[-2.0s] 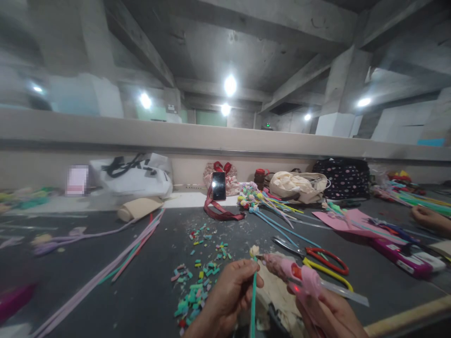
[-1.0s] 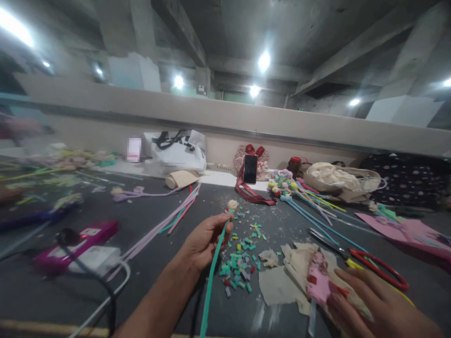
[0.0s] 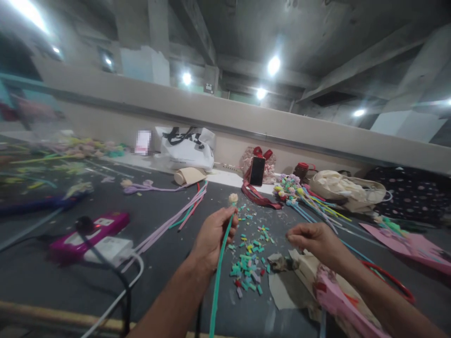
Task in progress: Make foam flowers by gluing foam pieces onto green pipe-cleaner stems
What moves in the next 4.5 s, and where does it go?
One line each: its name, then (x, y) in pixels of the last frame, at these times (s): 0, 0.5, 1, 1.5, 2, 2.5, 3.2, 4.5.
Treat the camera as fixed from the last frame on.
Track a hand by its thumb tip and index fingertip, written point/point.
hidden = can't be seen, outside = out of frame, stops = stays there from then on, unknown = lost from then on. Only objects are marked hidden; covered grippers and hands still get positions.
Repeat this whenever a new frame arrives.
green pipe-cleaner stem with flower bud: (220, 263) (218, 259) (219, 258) (223, 254) (251, 265) (278, 269) (275, 279) (273, 280)
left hand: (236, 211)/(237, 214) (231, 207)/(232, 210) (233, 208)/(234, 212) (239, 212)/(240, 219) (264, 234)/(265, 247) (291, 246)/(287, 254) (292, 251)/(290, 267) (289, 258)/(290, 276)
right hand: (290, 239)/(290, 245) (283, 240)/(283, 249) (257, 224)/(251, 225) (236, 221)/(237, 217) (284, 253)/(277, 253) (295, 253)/(294, 259) (292, 256)/(294, 263) (298, 262)/(299, 269)

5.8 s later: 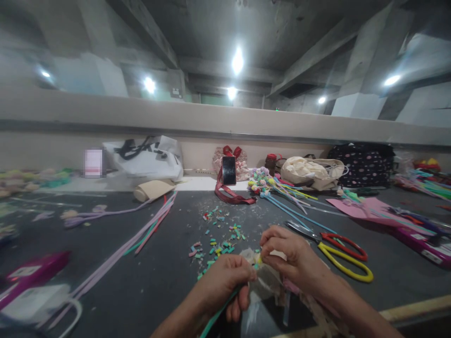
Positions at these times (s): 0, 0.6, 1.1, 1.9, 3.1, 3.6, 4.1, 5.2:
green pipe-cleaner stem with flower bud: (230, 299) (230, 302) (225, 287) (225, 287) (203, 278) (176, 277) (187, 279) (206, 275)
small yellow foam piece: (259, 258) (259, 262) (256, 251) (254, 250) (240, 210) (198, 202) (207, 207) (230, 221)
left hand: (257, 277)/(260, 289) (256, 279)/(260, 291) (249, 265)/(254, 274) (248, 261)/(253, 273) (237, 224)/(243, 234) (201, 214)/(203, 216) (209, 219)/(212, 223) (231, 234)/(232, 240)
right hand: (266, 258)/(266, 267) (267, 263)/(266, 270) (278, 237)/(264, 232) (264, 256)/(249, 242) (234, 266)/(232, 271) (264, 252)/(263, 260) unknown

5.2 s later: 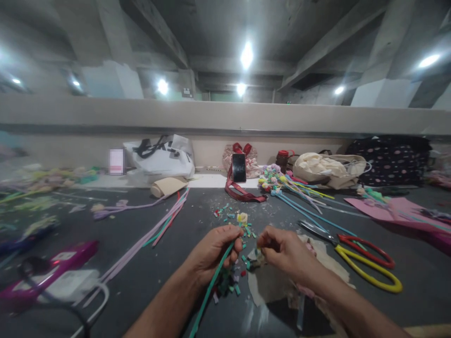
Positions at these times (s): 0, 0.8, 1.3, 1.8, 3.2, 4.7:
green pipe-cleaner stem with flower bud: (217, 271) (225, 280) (229, 281) (232, 280) (273, 284) (279, 269)
pink hot glue gun: (306, 287) (306, 287) (306, 287) (306, 287) (361, 263) hidden
small yellow foam piece: (240, 219) (248, 227) (251, 230) (251, 226) (288, 235) (290, 229)
small yellow foam piece: (259, 251) (253, 245) (254, 246) (256, 242) hidden (296, 241)
left hand: (242, 232)/(242, 238) (251, 239)/(247, 247) (254, 242)/(253, 256) (254, 238)/(253, 259) (294, 247)/(291, 253) (294, 241)/(297, 253)
right hand: (268, 253)/(261, 253) (259, 249)/(260, 256) (259, 249)/(261, 255) (267, 237)/(268, 245) (357, 274)/(344, 266) unknown

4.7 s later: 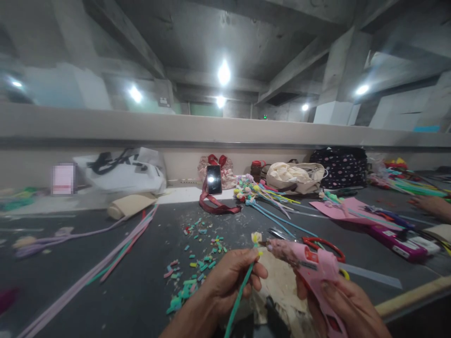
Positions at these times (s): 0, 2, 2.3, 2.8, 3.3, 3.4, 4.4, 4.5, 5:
green pipe-cleaner stem with flower bud: (244, 284) (234, 280) (235, 281) (245, 284) (243, 284) (244, 284) (247, 293) stops
pink hot glue gun: hidden (303, 273) (275, 288) (283, 298) stops
small yellow foam piece: (255, 239) (245, 233) (249, 234) (259, 242) (255, 240) (256, 240) hidden hidden hidden
small yellow foam piece: (260, 252) (250, 245) (254, 249) (264, 259) (271, 255) (273, 254) (266, 262) stops
left hand: (258, 251)/(261, 264) (249, 244)/(253, 259) (252, 245)/(254, 268) (262, 253)/(265, 275) (259, 252)/(264, 266) (260, 253)/(264, 267) (267, 276)/(274, 292) stops

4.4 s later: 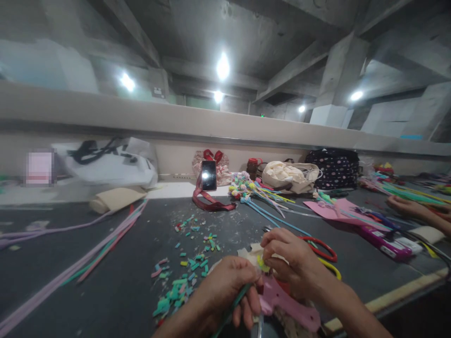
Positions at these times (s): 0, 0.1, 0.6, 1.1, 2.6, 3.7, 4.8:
green pipe-cleaner stem with flower bud: (241, 295) (241, 295) (241, 298) (237, 286) (243, 292) (146, 292) (127, 318)
small yellow foam piece: hidden hidden hidden (255, 248) (265, 263) (184, 223) (173, 229)
small yellow foam piece: (261, 262) (261, 261) (262, 264) (259, 251) (270, 267) (189, 223) (177, 229)
left hand: (262, 277)/(268, 293) (262, 279)/(268, 293) (263, 280)/(267, 295) (257, 260)/(260, 271) (261, 270)/(269, 293) (178, 234)/(181, 241) (171, 242)/(176, 247)
right hand: (269, 259)/(269, 269) (269, 259)/(268, 270) (267, 260)/(267, 272) (292, 239)/(288, 237) (269, 280)/(259, 260) (269, 269)/(266, 269) (183, 280)/(180, 285)

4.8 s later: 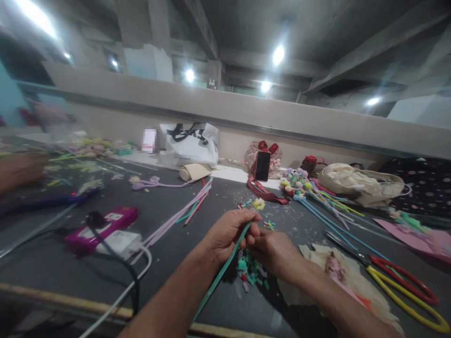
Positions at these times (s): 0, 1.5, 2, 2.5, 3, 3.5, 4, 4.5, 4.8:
green pipe-cleaner stem with flower bud: (230, 259) (294, 260) (290, 265) (292, 265) (296, 270) (296, 273) (292, 272) (298, 281) (300, 287)
pink hot glue gun: (338, 274) (338, 274) (338, 274) (338, 274) (338, 274) (338, 274) (338, 274) (344, 294) (365, 290)
small yellow foam piece: (257, 205) (300, 220) (297, 222) (298, 222) (305, 228) (308, 231) (301, 226) (312, 236) (318, 243)
small yellow foam piece: (261, 206) (305, 224) (302, 226) (303, 226) (310, 232) (313, 235) (306, 229) (316, 241) (321, 246)
small mint-green foam piece: hidden (310, 233) (307, 236) (309, 238) (313, 244) (313, 245) (313, 241) (321, 252) hidden
left hand: (256, 215)/(260, 221) (308, 232)/(306, 240) (303, 234)/(307, 249) (305, 234)/(311, 248) (311, 240)/(310, 253) (315, 243)/(314, 256) (310, 239)/(307, 254) (323, 250)/(317, 258) (327, 255)/(322, 262)
right hand: (255, 249)/(252, 252) (312, 233)/(311, 238) (311, 237)/(312, 247) (313, 238)/(315, 251) (315, 242)/(318, 255) (314, 241)/(318, 256) (342, 244)/(340, 254) (364, 319)/(355, 304) (374, 300)/(372, 304)

